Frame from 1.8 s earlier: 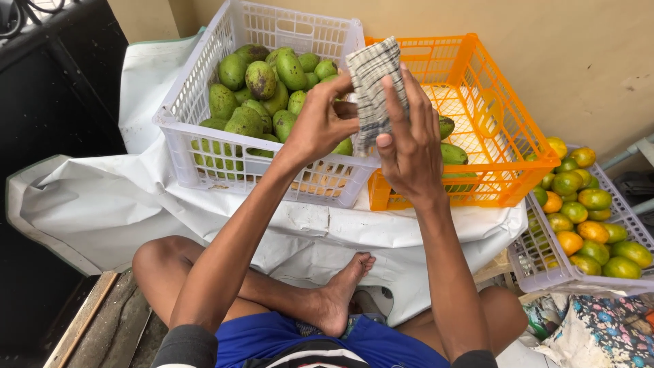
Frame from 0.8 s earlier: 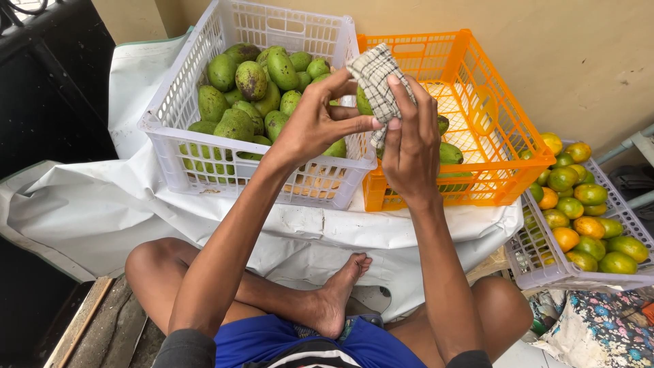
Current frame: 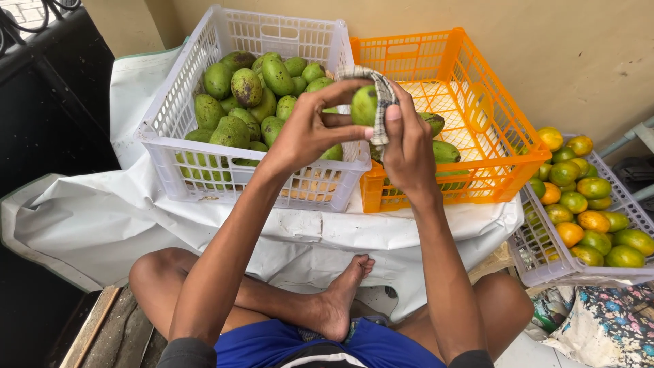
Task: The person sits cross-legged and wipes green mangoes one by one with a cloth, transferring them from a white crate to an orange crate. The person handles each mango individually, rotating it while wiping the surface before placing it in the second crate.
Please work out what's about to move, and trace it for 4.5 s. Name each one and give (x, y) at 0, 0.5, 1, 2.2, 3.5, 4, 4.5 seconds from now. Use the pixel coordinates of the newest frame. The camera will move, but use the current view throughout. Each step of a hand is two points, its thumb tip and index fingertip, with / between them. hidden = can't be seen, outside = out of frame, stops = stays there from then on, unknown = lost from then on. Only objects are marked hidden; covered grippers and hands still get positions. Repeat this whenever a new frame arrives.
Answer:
green mango: (369, 106) (365, 105) (367, 112) (370, 111) (351, 103) (361, 104) (370, 118)
checkered cloth: (381, 97) (371, 99) (384, 104) (386, 100) (353, 86) (366, 86) (382, 101)
left hand: (375, 133)/(375, 79) (369, 127)/(364, 80) (373, 142)/(375, 92) (375, 139)/(379, 88) (362, 120)/(361, 76) (367, 125)/(346, 67) (374, 147)/(378, 93)
right hand: (400, 110)/(386, 75) (392, 126)/(381, 70) (398, 118)/(388, 88) (405, 111)/(387, 76) (367, 123)/(359, 83) (381, 115)/(374, 80) (392, 110)/(381, 82)

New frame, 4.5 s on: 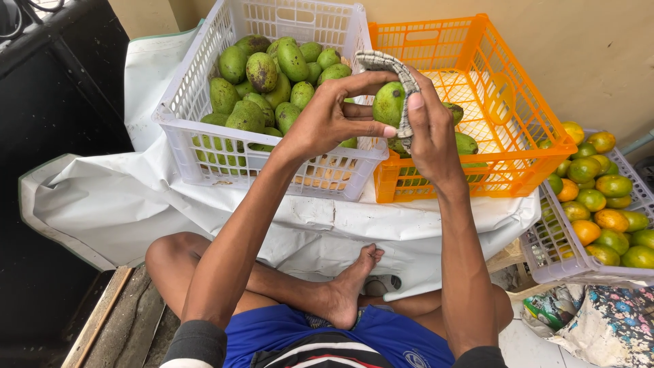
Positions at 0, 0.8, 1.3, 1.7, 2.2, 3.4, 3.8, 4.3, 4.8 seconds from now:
green mango: (391, 104) (390, 107) (392, 105) (370, 81) (394, 87) (393, 97) (382, 80) (384, 101) (371, 91)
checkered cloth: (405, 88) (400, 91) (402, 89) (378, 74) (418, 102) (420, 102) (405, 84) (409, 93) (384, 61)
left hand: (394, 135)/(401, 79) (394, 136)/(399, 83) (398, 132)/(403, 82) (367, 101)/(364, 44) (398, 115)/(394, 59) (399, 122)/(370, 89) (393, 108)/(385, 49) (389, 131)/(374, 85) (381, 108)/(364, 59)
right hand: (416, 96)/(403, 67) (397, 107)/(398, 71) (406, 100)/(399, 69) (388, 121)/(384, 69) (440, 92)/(414, 107) (440, 79)/(424, 114) (417, 71)/(403, 57) (443, 73)/(415, 100) (382, 110)/(382, 58)

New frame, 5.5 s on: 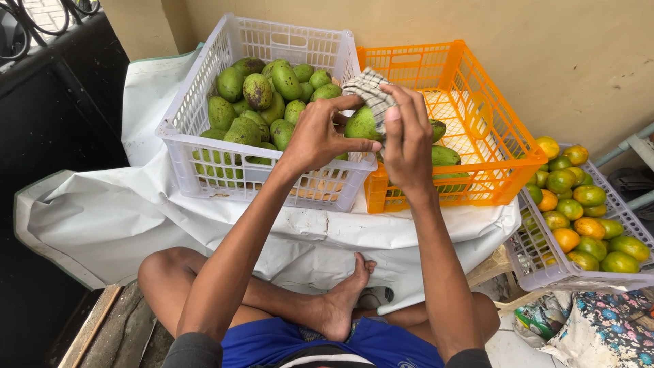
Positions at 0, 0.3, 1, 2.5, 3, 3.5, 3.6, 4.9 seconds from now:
green mango: (365, 124) (375, 121) (365, 109) (373, 115) (348, 86) (387, 118) (386, 107) (379, 112)
checkered cloth: (374, 97) (388, 111) (383, 80) (387, 81) (363, 77) (405, 112) (404, 111) (402, 106)
left hand: (378, 147)/(373, 98) (384, 147)/(379, 93) (374, 133)/(363, 80) (381, 142)/(371, 89) (358, 106)/(342, 61) (387, 152)/(386, 93) (385, 138)/(375, 83) (388, 144)/(380, 88)
right hand: (396, 111)/(382, 77) (421, 98)/(400, 116) (385, 117)/(400, 74) (401, 118)/(407, 69) (363, 128)/(365, 82) (427, 103)/(401, 91) (413, 105)/(388, 108) (416, 115)/(404, 117)

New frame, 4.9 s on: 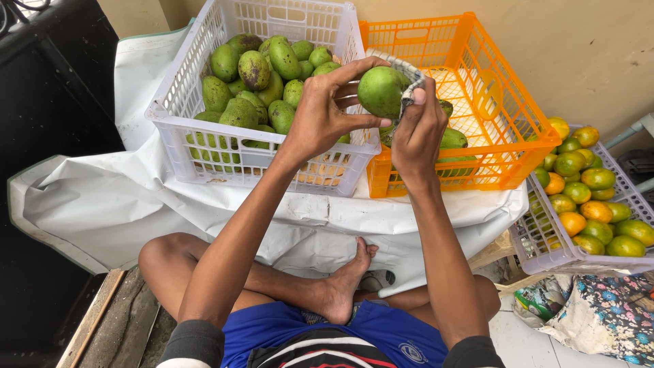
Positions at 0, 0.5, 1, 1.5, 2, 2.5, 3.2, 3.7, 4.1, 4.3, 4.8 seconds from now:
green mango: (383, 91) (372, 91) (367, 70) (383, 105) (372, 93) (380, 88) (363, 67) (384, 99) (370, 71) (371, 70) (363, 59)
checkered cloth: (408, 84) (379, 73) (394, 55) (384, 68) (380, 73) (398, 93) (394, 69) (413, 97) (406, 63) (396, 65) (380, 69)
left hand: (392, 125)/(384, 63) (370, 109)/(377, 71) (373, 103)/(355, 47) (390, 140)/(387, 78) (363, 111)/(377, 87) (391, 126)/(380, 67) (379, 93)/(363, 53) (394, 126)/(374, 84) (376, 82)/(360, 60) (374, 84)/(383, 57) (366, 79)/(357, 45)
right hand: (422, 94)/(409, 97) (372, 116)/(368, 71) (389, 97)/(393, 56) (403, 95)/(399, 55) (376, 110)/(379, 67) (412, 82)/(388, 90) (393, 98)/(403, 57) (440, 86)/(418, 107) (393, 104)/(410, 61) (389, 110)/(403, 57) (373, 105)/(385, 58)

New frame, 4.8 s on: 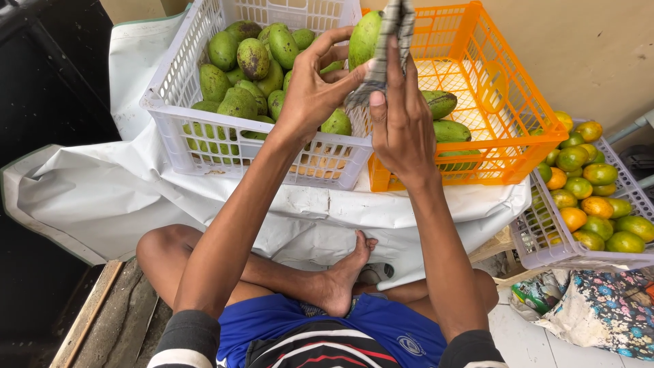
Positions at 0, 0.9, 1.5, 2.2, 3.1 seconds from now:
green mango: (368, 45) (395, 81) (396, 98) (411, 98) (381, 53)
checkered cloth: (385, 56) (410, 68) (402, 60) (408, 117) (392, 102)
left hand: (371, 66)/(361, 31) (400, 106)/(393, 51) (398, 126)/(400, 67) (404, 132)/(411, 68) (388, 77)/(370, 32)
right hand: (378, 94)/(391, 44) (439, 75)/(403, 61) (426, 86)/(404, 56) (442, 74)/(423, 53) (415, 61)/(386, 47)

